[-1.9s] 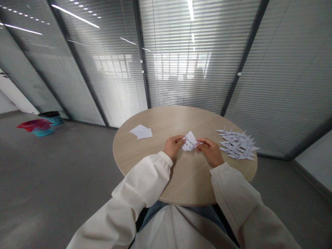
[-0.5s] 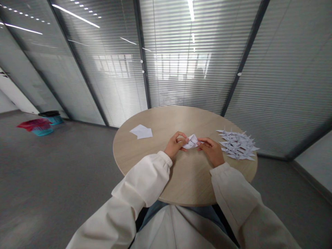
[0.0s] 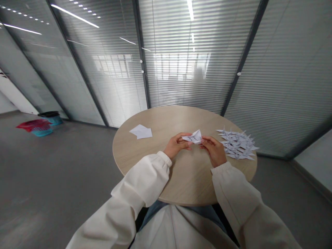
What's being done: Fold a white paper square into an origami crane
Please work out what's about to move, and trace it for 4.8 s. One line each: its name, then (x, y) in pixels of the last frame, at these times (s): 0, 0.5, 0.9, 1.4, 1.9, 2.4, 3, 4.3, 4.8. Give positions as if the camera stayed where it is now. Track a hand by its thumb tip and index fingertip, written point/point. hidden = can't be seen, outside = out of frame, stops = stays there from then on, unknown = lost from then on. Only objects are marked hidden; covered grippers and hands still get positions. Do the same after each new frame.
left hand: (192, 144)/(192, 136) (191, 143)/(191, 138) (191, 143)/(192, 136) (189, 139)/(191, 136) (192, 143)/(191, 136) (191, 143)/(190, 134) (189, 141)/(190, 133) (190, 141)/(188, 136) (188, 139)/(187, 134)

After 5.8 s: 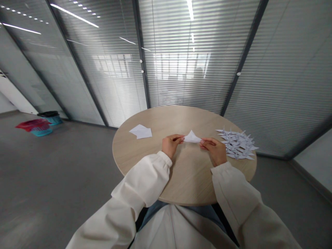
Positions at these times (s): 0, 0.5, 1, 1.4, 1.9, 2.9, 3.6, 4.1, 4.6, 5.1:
left hand: (185, 139)/(185, 137) (185, 138)/(186, 138) (189, 142)/(188, 139) (188, 140)/(188, 137) (188, 140)/(188, 134) (189, 139)/(185, 137) (187, 139)/(182, 133) (186, 136)/(181, 131) (188, 138)/(185, 135) (187, 138)/(184, 137)

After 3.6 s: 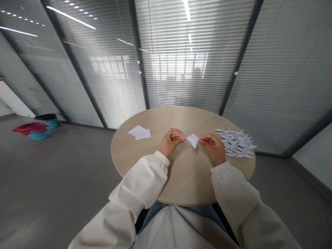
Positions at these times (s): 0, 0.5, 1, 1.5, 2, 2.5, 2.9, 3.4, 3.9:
partly folded white origami paper: (192, 140) (194, 139) (194, 139) (193, 138) (193, 146) stops
left hand: (186, 140)/(181, 133) (184, 137)/(180, 132) (187, 139)/(184, 136) (186, 139)/(182, 137) (190, 146)/(188, 138) (190, 142)/(185, 135) (190, 142)/(186, 136) (191, 141)/(186, 135) (188, 137)/(183, 135)
right hand: (200, 141)/(202, 139) (200, 140)/(203, 138) (201, 139)/(204, 138) (202, 139)/(202, 137) (195, 143)/(193, 142) (196, 144)/(194, 144) (195, 144)/(192, 141) (195, 145)/(191, 142) (194, 146)/(187, 142)

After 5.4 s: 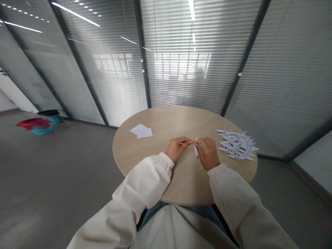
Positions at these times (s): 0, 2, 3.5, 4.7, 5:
partly folded white origami paper: (196, 148) (188, 150) (192, 141) (190, 144) (193, 150)
left hand: (192, 142)/(193, 143) (193, 147)/(192, 151) (186, 135)/(188, 135) (184, 134)/(186, 135) (190, 140)/(191, 142)

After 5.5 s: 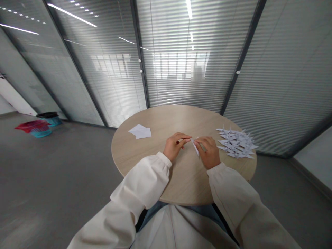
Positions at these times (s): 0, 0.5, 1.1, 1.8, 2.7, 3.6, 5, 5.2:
partly folded white origami paper: (195, 147) (195, 146) (195, 146) (195, 143) (191, 141) (191, 141) (190, 139) (190, 138)
left hand: (190, 140)/(192, 138) (191, 142)/(191, 142) (188, 140)/(190, 140) (190, 143)/(193, 143) (182, 136)/(186, 135) (187, 138)/(187, 138) (188, 144)/(189, 133) (187, 142)/(188, 133)
right hand: (196, 143)/(194, 143) (196, 144)/(192, 144) (197, 143)/(193, 143) (196, 143)/(192, 143) (199, 143)/(197, 133) (197, 142)/(194, 142) (199, 141)/(198, 136) (199, 141)/(198, 137)

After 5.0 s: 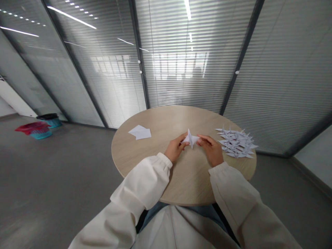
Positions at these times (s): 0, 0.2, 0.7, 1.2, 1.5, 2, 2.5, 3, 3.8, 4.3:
left hand: (189, 144)/(189, 132) (188, 142)/(189, 133) (185, 137)/(186, 132) (183, 136)/(186, 134) (185, 138)/(185, 130) (188, 142)/(192, 136) (187, 139)/(188, 135) (186, 138)/(187, 137) (186, 138)/(187, 138) (188, 140)/(185, 139)

